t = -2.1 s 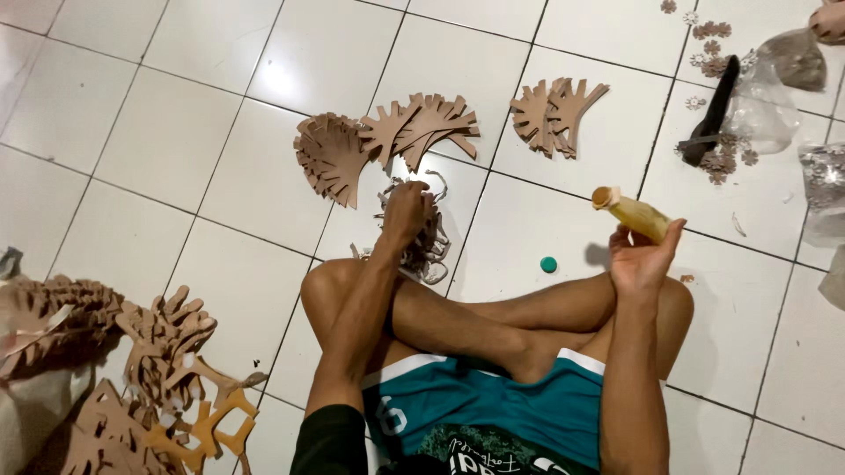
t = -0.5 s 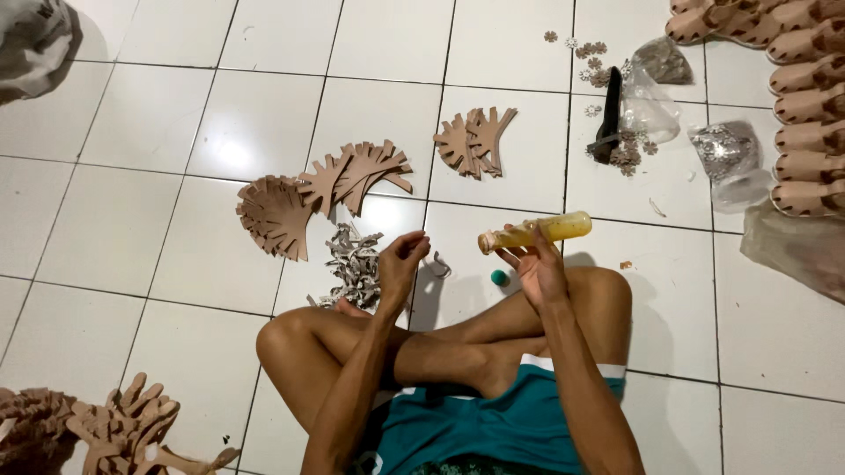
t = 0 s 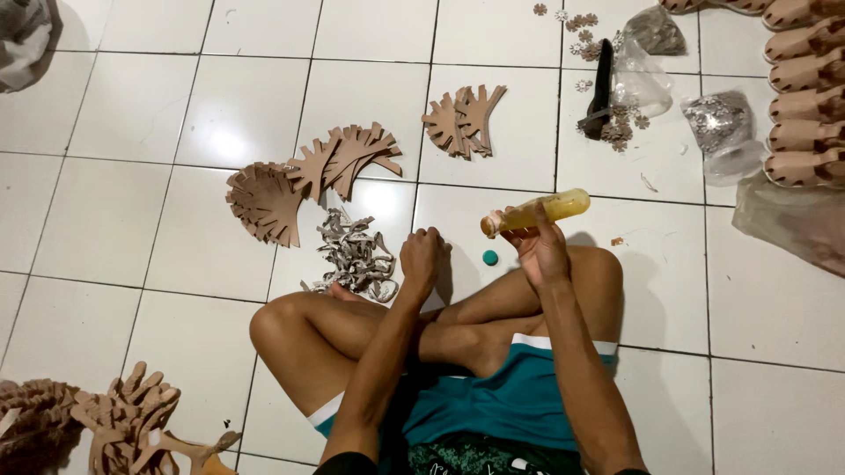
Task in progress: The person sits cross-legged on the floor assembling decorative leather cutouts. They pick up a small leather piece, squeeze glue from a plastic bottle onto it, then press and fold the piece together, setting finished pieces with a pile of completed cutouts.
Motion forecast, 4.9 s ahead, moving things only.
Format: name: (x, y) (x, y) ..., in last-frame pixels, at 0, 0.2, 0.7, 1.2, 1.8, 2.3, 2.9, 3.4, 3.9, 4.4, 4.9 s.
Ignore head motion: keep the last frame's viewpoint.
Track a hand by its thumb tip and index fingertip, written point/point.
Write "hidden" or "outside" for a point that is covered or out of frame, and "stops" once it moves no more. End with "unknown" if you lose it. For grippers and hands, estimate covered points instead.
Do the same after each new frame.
plastic bottle of yellow glue: (539, 211) (549, 209) (550, 206) (554, 211) (554, 202) (560, 204) (565, 201) (554, 211) (549, 217) (557, 220) (560, 198)
thin decorative trim strip: (442, 245) (442, 243) (445, 240) (452, 257) (463, 244) (460, 236) (457, 235) (444, 221) (449, 231) (461, 230) (457, 233)
left hand: (443, 244)/(435, 240) (439, 237)/(439, 233) (436, 222)/(438, 217) (455, 242)/(453, 226) (461, 253)/(459, 232) (451, 239)/(452, 227) (449, 234)/(449, 221) (437, 223)/(438, 210) (439, 226)/(439, 214) (453, 232)/(462, 229) (444, 229)/(449, 228)
right hand: (543, 206)/(523, 207) (553, 203)/(531, 202) (556, 200)/(538, 199) (505, 221)/(508, 203) (506, 215)/(508, 199) (506, 219)/(510, 201) (513, 211)/(518, 195) (503, 217)/(510, 202) (500, 230)/(511, 210) (500, 232)/(510, 213) (561, 204)/(542, 188)

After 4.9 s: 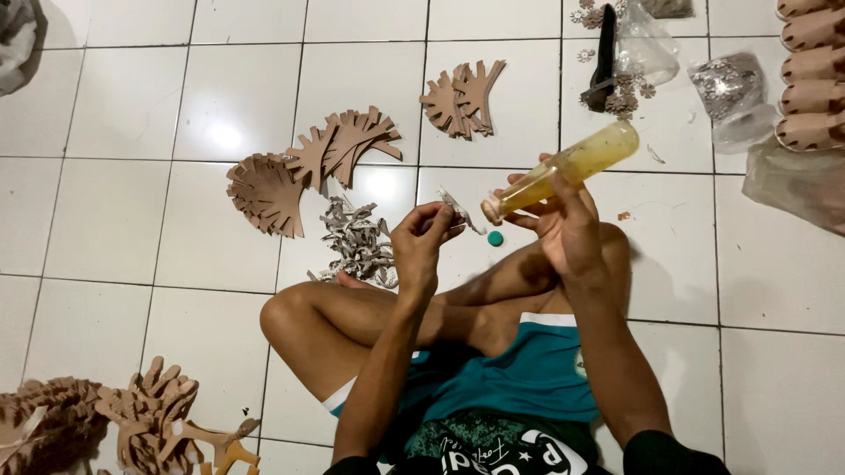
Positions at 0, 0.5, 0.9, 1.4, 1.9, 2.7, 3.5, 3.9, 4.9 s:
plastic bottle of yellow glue: (564, 170) (575, 176) (557, 188) (557, 197) (560, 203) (532, 228) (495, 279) (590, 203) (555, 197)
thin decorative trim strip: (459, 211) (470, 222) (472, 228) (463, 217) (456, 212) (466, 200) (471, 212) (450, 204) (456, 205)
left hand: (447, 208)/(451, 206) (453, 215)/(459, 214) (458, 218)/(462, 212) (446, 213)/(451, 208) (438, 211)/(453, 212) (450, 218)/(454, 214) (455, 219)/(462, 225) (437, 205)/(446, 203) (455, 218)/(457, 209)
right hand: (565, 175)/(544, 161) (555, 188)/(549, 167) (510, 203)/(534, 174) (513, 210)/(530, 186) (509, 216)/(538, 185) (479, 235)/(506, 206) (471, 281)/(483, 248) (579, 211)/(567, 191) (542, 196)/(535, 190)

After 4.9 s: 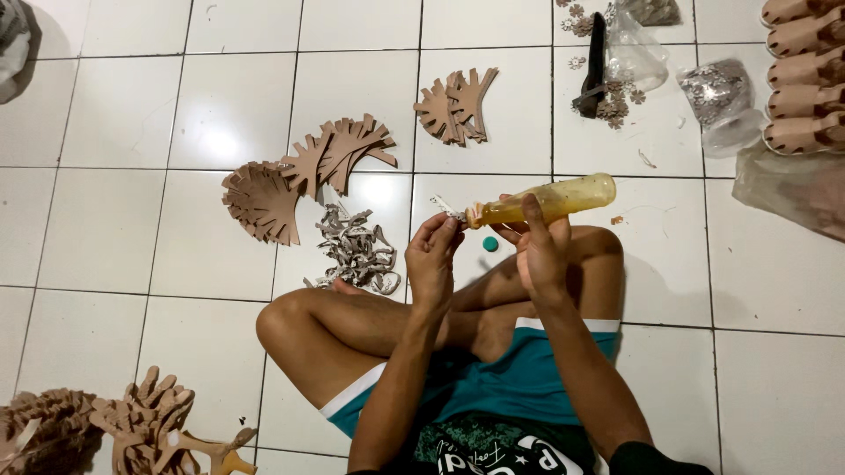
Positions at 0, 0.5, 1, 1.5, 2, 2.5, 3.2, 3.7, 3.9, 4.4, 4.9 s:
plastic bottle of yellow glue: (545, 202) (550, 202) (546, 201) (545, 201) (528, 208) (554, 203) (535, 208) (527, 206) (546, 199) (538, 198) (540, 182)
thin decorative trim strip: (449, 211) (442, 211) (444, 213) (440, 209) (438, 213) (434, 215) (428, 211) (423, 212) (419, 212) stops
left hand: (448, 223)/(450, 215) (438, 219)/(440, 214) (436, 218)/(440, 215) (430, 213)/(436, 209) (432, 218)/(442, 212) (417, 215)/(425, 211) (412, 214)/(421, 210) (406, 215)/(416, 214) (401, 214)/(409, 212) stops
right hand: (532, 201)/(526, 196) (515, 212)/(534, 188) (504, 215)/(517, 194) (501, 212)/(509, 195) (483, 216)/(492, 198) (502, 215)/(515, 198) (488, 217)/(510, 192) (479, 221)/(489, 201) (491, 212)/(504, 193) (486, 211)/(497, 192) (516, 187)/(541, 187)

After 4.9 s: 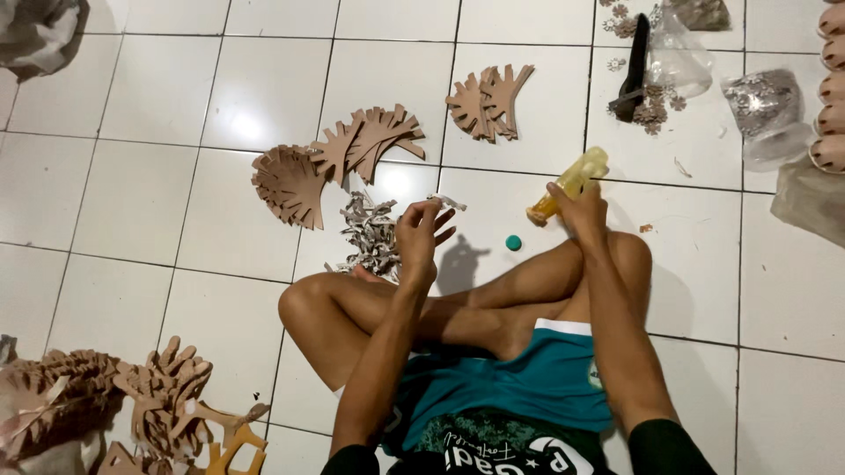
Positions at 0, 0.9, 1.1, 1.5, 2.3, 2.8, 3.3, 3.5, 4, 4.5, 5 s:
plastic bottle of yellow glue: (569, 185) (553, 151) stops
thin decorative trim strip: (446, 201) (437, 197) (478, 225) (487, 218) (478, 151) (503, 170) (468, 191) (473, 197) (487, 197) (486, 205) (480, 215)
fan-shaped tan leather cutout: hidden hidden hidden (271, 179) (449, 202) (485, 201) stops
left hand: (433, 203)/(440, 203) (365, 184)/(353, 189) (284, 157)/(292, 169) (284, 206)/(255, 189) (423, 186)/(417, 185) (461, 188)/(452, 171) (460, 203)/(464, 187) (461, 205)/(464, 202) (473, 200)/(474, 202) (471, 209)/(466, 209) (468, 214)/(462, 217)
right hand: (549, 187)/(574, 188) (449, 206)/(458, 203) (482, 222)/(486, 224) (495, 224)/(496, 225) (483, 157)/(484, 156) (510, 174)/(513, 171) (478, 200)/(485, 191) (486, 197)/(494, 190) (501, 200)/(508, 201) (502, 205)/(510, 209) (493, 215)/(500, 219)

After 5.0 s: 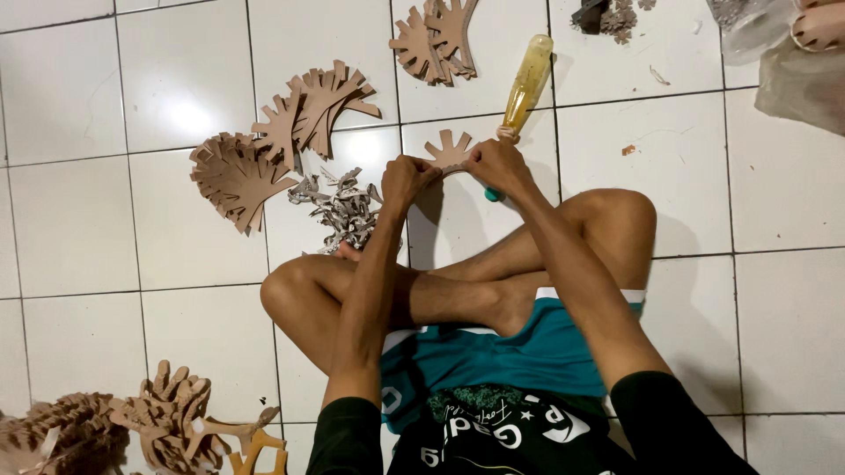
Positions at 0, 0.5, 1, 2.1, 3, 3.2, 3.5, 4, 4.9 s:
thin decorative trim strip: (452, 168) (450, 169) (451, 170) (431, 178) (428, 176) (429, 176) (427, 177) (428, 178) (479, 170)
left hand: (439, 169)/(433, 173) (440, 173)/(432, 172) (441, 174)/(434, 174) (421, 185)/(416, 187) (421, 181)/(418, 186) (422, 182)/(415, 186) (422, 182)/(414, 185) (420, 184)/(415, 182) (458, 196)/(462, 170)
right hand: (467, 165)/(475, 168) (466, 165)/(473, 166) (469, 162)/(478, 153) (438, 176)/(444, 171) (433, 176)/(442, 167) (435, 176)/(443, 169) (433, 177)/(443, 170) (434, 177)/(443, 171) (496, 170)/(498, 163)

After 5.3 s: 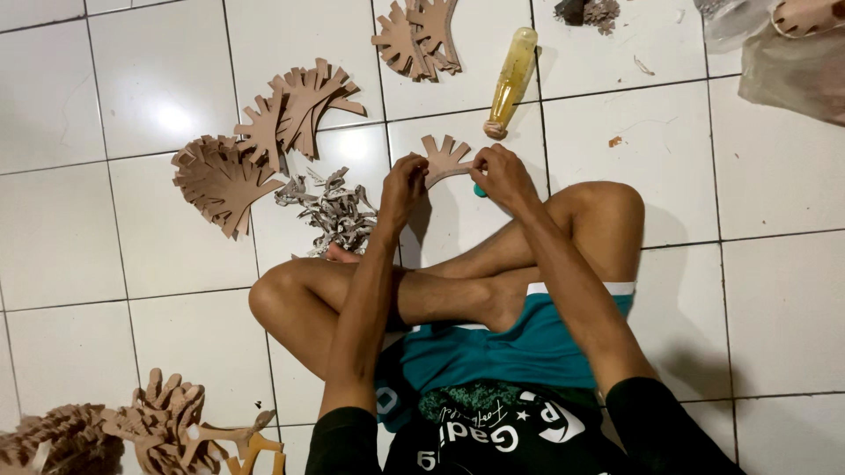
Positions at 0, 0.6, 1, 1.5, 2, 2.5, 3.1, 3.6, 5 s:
thin decorative trim strip: (452, 172) (455, 171) (439, 168) (426, 171) (424, 173) (421, 175) (418, 175) (420, 174) (453, 165)
left hand: (423, 168)/(427, 157) (437, 173)/(432, 164) (437, 172)/(432, 163) (401, 177)/(396, 170) (414, 175)/(407, 182) (412, 176)/(404, 179) (404, 176)/(395, 173) (411, 179)/(404, 178) (452, 190)/(455, 164)
right hand: (472, 172)/(479, 167) (476, 166)/(480, 167) (447, 171)/(452, 164) (448, 156)/(452, 149) (430, 168)/(435, 164) (426, 173)/(435, 164) (421, 176)/(432, 160) (416, 179)/(432, 161) (466, 165)/(492, 138)

